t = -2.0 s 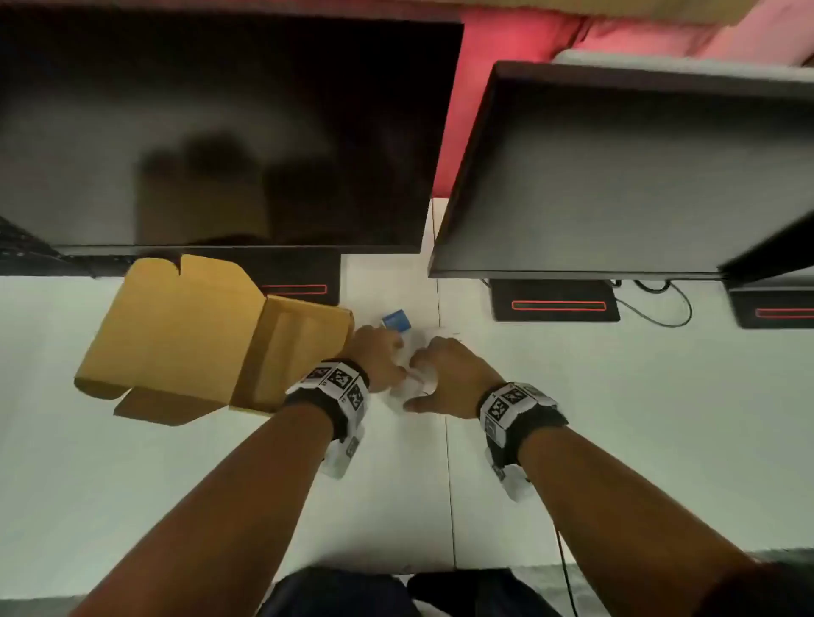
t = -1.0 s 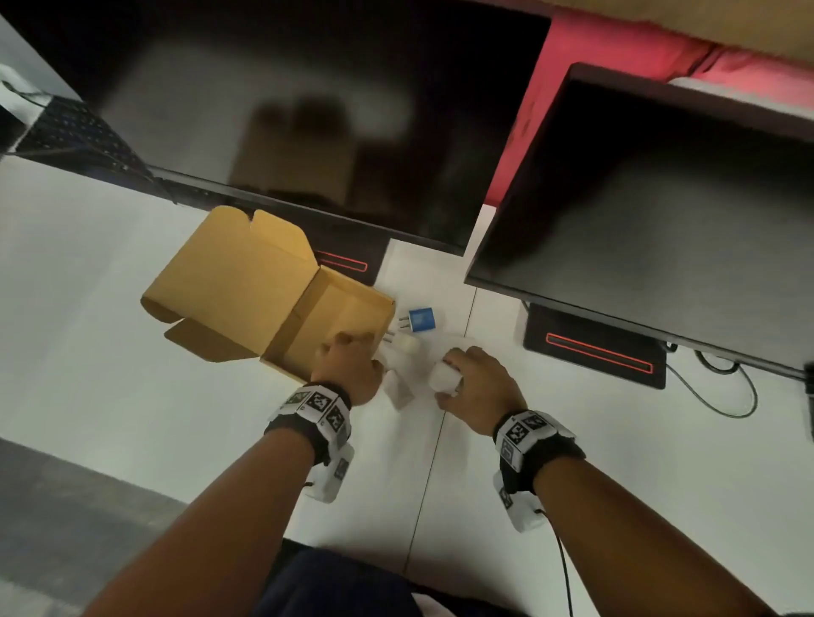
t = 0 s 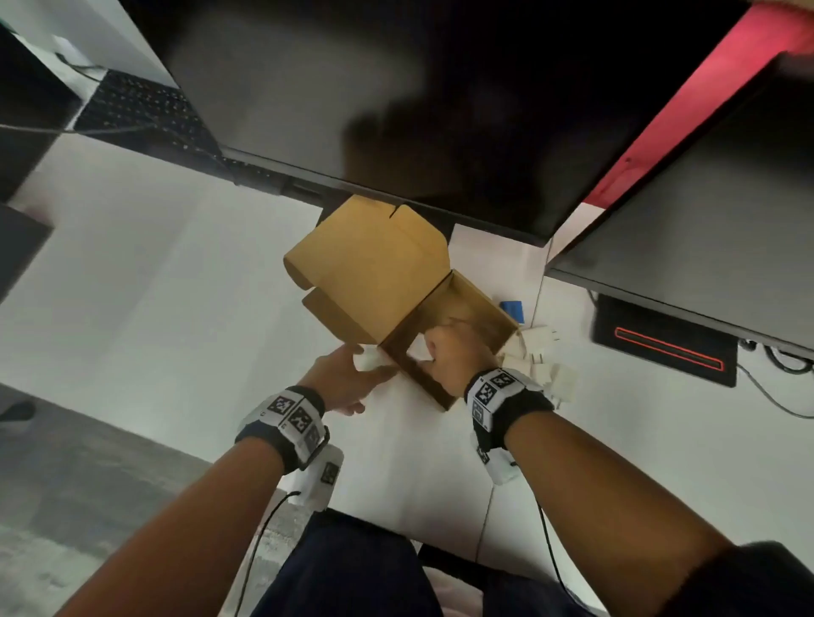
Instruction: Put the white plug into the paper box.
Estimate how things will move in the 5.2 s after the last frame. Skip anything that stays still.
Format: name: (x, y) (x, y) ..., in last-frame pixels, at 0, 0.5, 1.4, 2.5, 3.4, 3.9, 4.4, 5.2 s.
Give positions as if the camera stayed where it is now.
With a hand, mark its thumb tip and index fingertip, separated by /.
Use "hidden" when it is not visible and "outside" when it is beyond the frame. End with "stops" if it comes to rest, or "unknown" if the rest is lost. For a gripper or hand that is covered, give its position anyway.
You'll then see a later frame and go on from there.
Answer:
brown cardboard box: (413, 309) (397, 313) (397, 313) (398, 314) stops
white plug: (418, 347) (373, 345) (372, 346) (370, 346) (377, 360) stops
white plug: hidden (481, 346) (480, 345) (390, 333) (401, 339) stops
white plug: (562, 380) (562, 380) (562, 380) (562, 380) (553, 368) (548, 360) (499, 351) (424, 336)
left hand: (396, 365)/(373, 362) (357, 336)/(360, 337) (361, 347)/(368, 327) (365, 357)/(369, 336) (391, 350)/(371, 333) (400, 344)/(371, 330) stops
right hand: (417, 358)/(433, 357) (462, 343)/(459, 336) (466, 357)/(487, 339) (372, 367)/(375, 356) (533, 378)/(545, 348) (530, 379)/(549, 339) (423, 354)/(417, 329) (546, 356)/(534, 326)

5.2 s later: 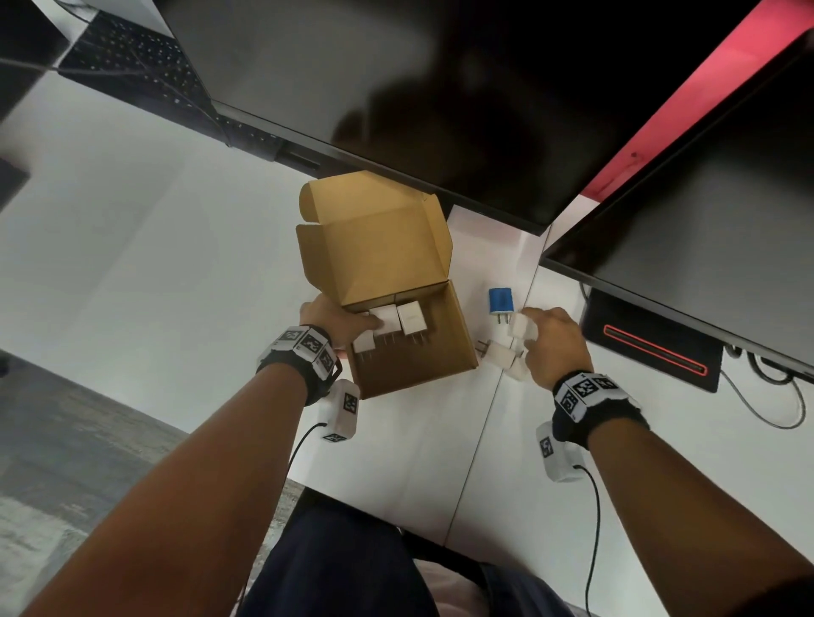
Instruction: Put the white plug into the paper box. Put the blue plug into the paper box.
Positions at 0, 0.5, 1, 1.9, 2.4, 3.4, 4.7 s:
white plug: (523, 328) (425, 312) (432, 312) stops
white plug: (500, 355) hidden hidden (505, 351) (479, 317) (399, 361) (399, 361)
small white plug: (518, 369) (518, 369) (518, 369) hidden hidden (495, 331) hidden
left hand: (385, 321)/(358, 308) (387, 319)/(360, 307) (386, 318)/(363, 308) (375, 319)/(363, 317) (362, 332)/(356, 307) stops
right hand: (533, 348)/(523, 317) (420, 325)/(432, 307) (414, 333)/(441, 332) (495, 358)/(494, 324) (463, 328)/(474, 294) (477, 319)/(486, 328) (489, 304)/(507, 283)

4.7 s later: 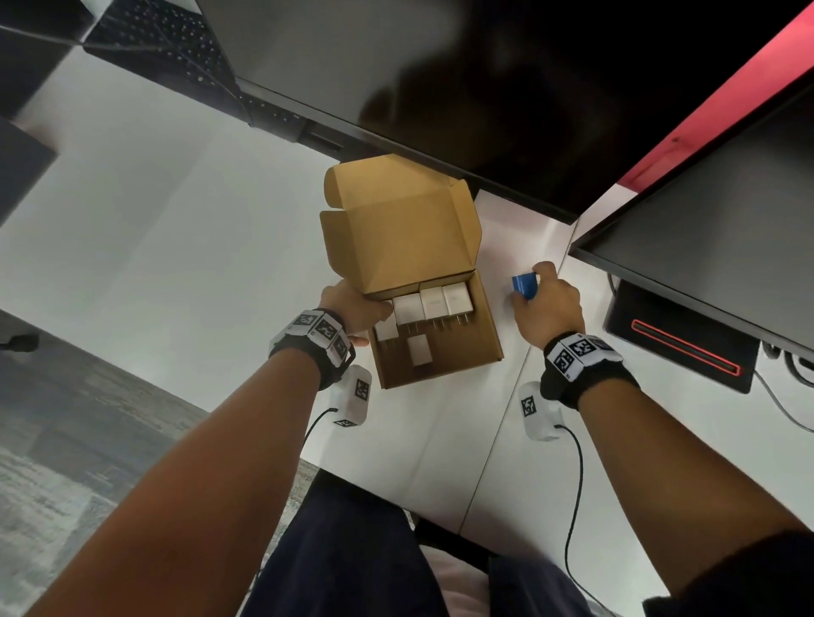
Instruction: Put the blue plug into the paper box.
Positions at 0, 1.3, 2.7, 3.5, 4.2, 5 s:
blue plug: (524, 285) (436, 347) hidden hidden hidden hidden
left hand: (387, 316)/(383, 304) (387, 308)/(382, 300) (392, 301)/(382, 293) stops
right hand: (513, 295)/(532, 273) (421, 327)/(448, 344) (408, 369)/(405, 366) (387, 360)/(408, 368) (396, 364)/(405, 357) (424, 361)/(421, 364)

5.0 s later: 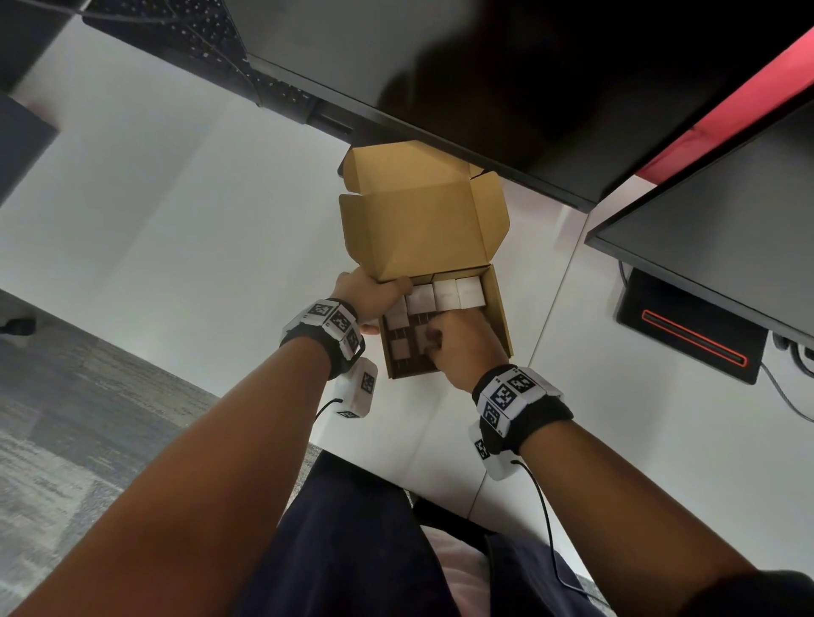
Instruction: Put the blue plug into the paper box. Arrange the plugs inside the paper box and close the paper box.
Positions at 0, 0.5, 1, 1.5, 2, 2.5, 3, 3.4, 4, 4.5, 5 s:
brown cardboard box: (432, 270) (433, 270) (431, 271) (411, 319) (441, 307) (441, 304) (443, 301) (445, 295) (461, 287) (519, 305) (549, 312)
left hand: (409, 285)/(394, 283) (411, 285)/(395, 281) (343, 262)/(360, 251) (339, 283)/(349, 281) (370, 267)/(389, 267) (394, 291)/(381, 250) (400, 283)/(387, 304) (409, 280)/(396, 278) (406, 319)/(445, 247) (462, 334)/(501, 273) (493, 345)/(529, 285)
right hand: (435, 348)/(432, 352) (451, 343)/(451, 343) (496, 234)/(510, 220) (486, 238)/(462, 258) (552, 243)/(517, 282) (489, 328)/(504, 320) (481, 357)/(489, 345) (483, 364)/(491, 342) (468, 346)/(498, 288) (528, 362)/(551, 325) (565, 372)/(582, 335)

